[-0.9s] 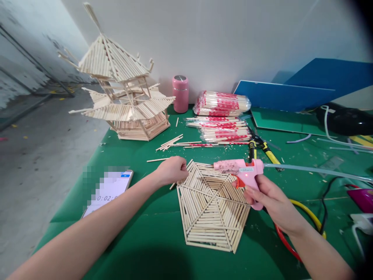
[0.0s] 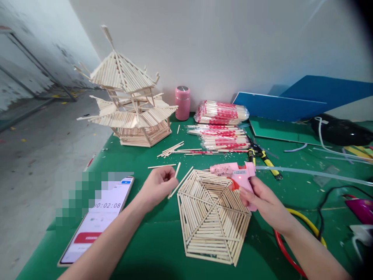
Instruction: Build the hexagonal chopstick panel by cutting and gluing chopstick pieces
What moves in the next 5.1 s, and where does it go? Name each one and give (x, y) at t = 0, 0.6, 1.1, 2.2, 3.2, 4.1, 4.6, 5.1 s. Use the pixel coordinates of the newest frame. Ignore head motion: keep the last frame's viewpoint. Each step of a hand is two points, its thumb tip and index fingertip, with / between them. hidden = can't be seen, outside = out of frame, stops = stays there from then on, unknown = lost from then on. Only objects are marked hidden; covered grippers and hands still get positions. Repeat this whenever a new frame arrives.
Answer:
pink hot glue gun with glue stick: (241, 174) (223, 169) (222, 169) (220, 171) (233, 182) (214, 187) (217, 191) (216, 189)
short chopstick piece: (177, 170) (208, 206) (208, 226) (210, 231) (220, 213) (207, 206) (211, 215) (207, 214)
left hand: (176, 182)/(173, 185) (198, 214)/(201, 219) (197, 219)/(201, 227) (198, 224)/(205, 223) (238, 217)/(236, 207) (229, 206)/(229, 204) (234, 211)/(231, 209) (230, 212)/(228, 210)
right hand: (241, 188)/(236, 184) (224, 181)/(220, 171) (221, 181)/(217, 166) (221, 185)/(216, 175) (238, 194)/(228, 183) (250, 183)/(244, 178) (251, 184)/(244, 183) (247, 185)/(241, 184)

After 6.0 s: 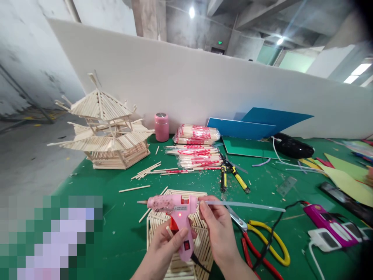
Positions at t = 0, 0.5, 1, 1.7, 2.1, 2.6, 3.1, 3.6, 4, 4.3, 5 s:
pink hot glue gun with glue stick: (180, 209) (180, 210) (187, 213) (172, 199) (169, 204) (171, 203) (194, 218) (208, 194) (193, 193) stops
short chopstick piece: (170, 233) (171, 232) (177, 240) (157, 228) (156, 229) (158, 227) (176, 245) (160, 220) (173, 254) (174, 252) (177, 254)
yellow and black wire stripper: (228, 170) (228, 170) (228, 170) (228, 170) (226, 169) (241, 167) (245, 169) stops
left hand: (190, 230)/(189, 233) (188, 230)/(190, 230) (192, 239)/(195, 235) (178, 225)/(179, 228) (174, 228)/(175, 232) (177, 226)/(178, 229) (194, 245)/(196, 261) (152, 226)/(158, 227) (164, 246)/(171, 241) (164, 244)/(173, 240) (166, 247)/(175, 244)
right hand: (202, 204)/(199, 204) (201, 204)/(200, 203) (186, 225)/(180, 222) (206, 211)/(204, 194) (223, 175)/(228, 178) (236, 180)/(242, 174) (192, 225)/(183, 221) (204, 201)/(202, 210) (190, 200)/(191, 213) (186, 199)/(189, 211) (188, 200)/(190, 208)

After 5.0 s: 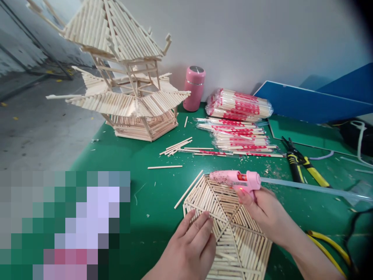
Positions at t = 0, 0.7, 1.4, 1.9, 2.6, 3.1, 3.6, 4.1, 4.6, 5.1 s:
pink hot glue gun with glue stick: (242, 183) (241, 182) (243, 184) (241, 183) (241, 180) (236, 190) (241, 186) (238, 190) (235, 191) (228, 200)
right hand: (238, 194)/(236, 202) (237, 193)/(237, 200) (239, 195)/(243, 208) (236, 194)/(235, 200) (236, 192)/(232, 193) (233, 202)/(225, 200) (237, 196)/(236, 201) (234, 201)/(232, 208) (229, 206)/(221, 204) (224, 220)/(208, 203)

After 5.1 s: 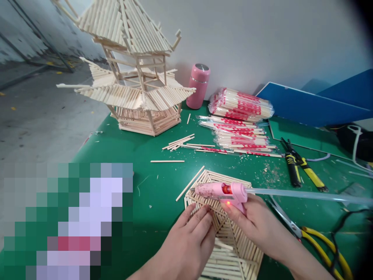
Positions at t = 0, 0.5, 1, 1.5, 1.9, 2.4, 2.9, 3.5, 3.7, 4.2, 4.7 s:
pink hot glue gun with glue stick: (228, 193) (233, 192) (270, 163) (289, 185) (301, 193) (299, 193) (316, 197) (300, 193) (273, 195) (253, 191) (251, 195)
short chopstick piece: (224, 247) (224, 246) (224, 241) (202, 170) (212, 171) (213, 170) (138, 148) (222, 202) (250, 212) (232, 210) (232, 219)
left hand: (211, 239)/(220, 226) (209, 240)/(217, 229) (209, 240)/(219, 228) (229, 177)/(222, 176) (239, 176)/(234, 182) (241, 176)/(232, 182) (173, 150)/(162, 165) (247, 200)/(238, 209) (288, 231)/(270, 227) (273, 219)/(265, 211) (271, 225)/(263, 215)
right hand: (225, 211)/(209, 195) (229, 206)/(217, 200) (260, 169)/(251, 181) (290, 191)/(262, 201) (301, 199)/(274, 205) (298, 201)/(273, 208) (317, 203)/(282, 207) (307, 199)/(273, 194) (280, 201)/(256, 200) (314, 203)/(294, 180) (297, 198)/(286, 196)

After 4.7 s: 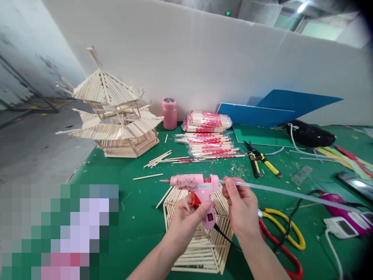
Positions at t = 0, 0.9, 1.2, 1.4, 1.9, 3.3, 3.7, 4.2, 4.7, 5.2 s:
pink hot glue gun with glue stick: (202, 187) (200, 186) (198, 187) (198, 188) (199, 189) (197, 188) (197, 188) (195, 186) (196, 188) (189, 182)
short chopstick piece: (188, 207) (186, 207) (183, 206) (185, 208) (185, 209) (182, 208) (183, 209) (183, 207) (184, 207) (177, 202)
left hand: (212, 204)/(212, 200) (209, 202)/(209, 196) (207, 203)/(207, 197) (207, 204)/(208, 201) (208, 206)/(208, 200) (205, 205)/(207, 199) (205, 206)/(205, 201) (205, 201)/(204, 193) (206, 203)/(206, 199) (198, 193)/(199, 195)
right hand: (227, 182)/(225, 183) (226, 178)/(221, 179) (219, 178)/(219, 185) (220, 180)/(220, 184) (222, 182)/(220, 186) (220, 182)/(219, 183) (221, 181)/(219, 185) (219, 180)/(215, 177) (218, 180)/(217, 184) (207, 204)/(205, 200)

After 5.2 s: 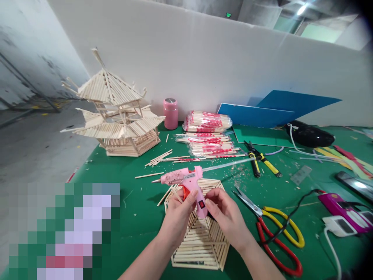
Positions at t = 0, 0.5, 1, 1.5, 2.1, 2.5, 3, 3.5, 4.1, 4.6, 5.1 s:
pink hot glue gun with glue stick: (190, 180) (196, 182) (208, 176) (214, 181) (207, 180) (205, 179) (203, 180) (205, 178) (205, 179) (201, 182) (204, 178)
short chopstick piece: (178, 198) (184, 201) (182, 204) (187, 249) (190, 234) stops
left hand: (199, 190)/(200, 192) (202, 197)/(200, 205) (199, 201)/(201, 208) (189, 231)/(192, 231) (183, 234)/(186, 218) (181, 233)/(186, 218) (182, 232)/(186, 221) stops
right hand: (208, 201)/(206, 197) (203, 207)/(193, 202) (214, 194)/(207, 191) (210, 199)/(209, 190) (206, 191)/(205, 192) (205, 190)/(205, 192) (204, 193)/(203, 191) (206, 191)/(204, 183) (206, 192)/(203, 184) (203, 195)/(199, 189) (204, 190)/(201, 183)

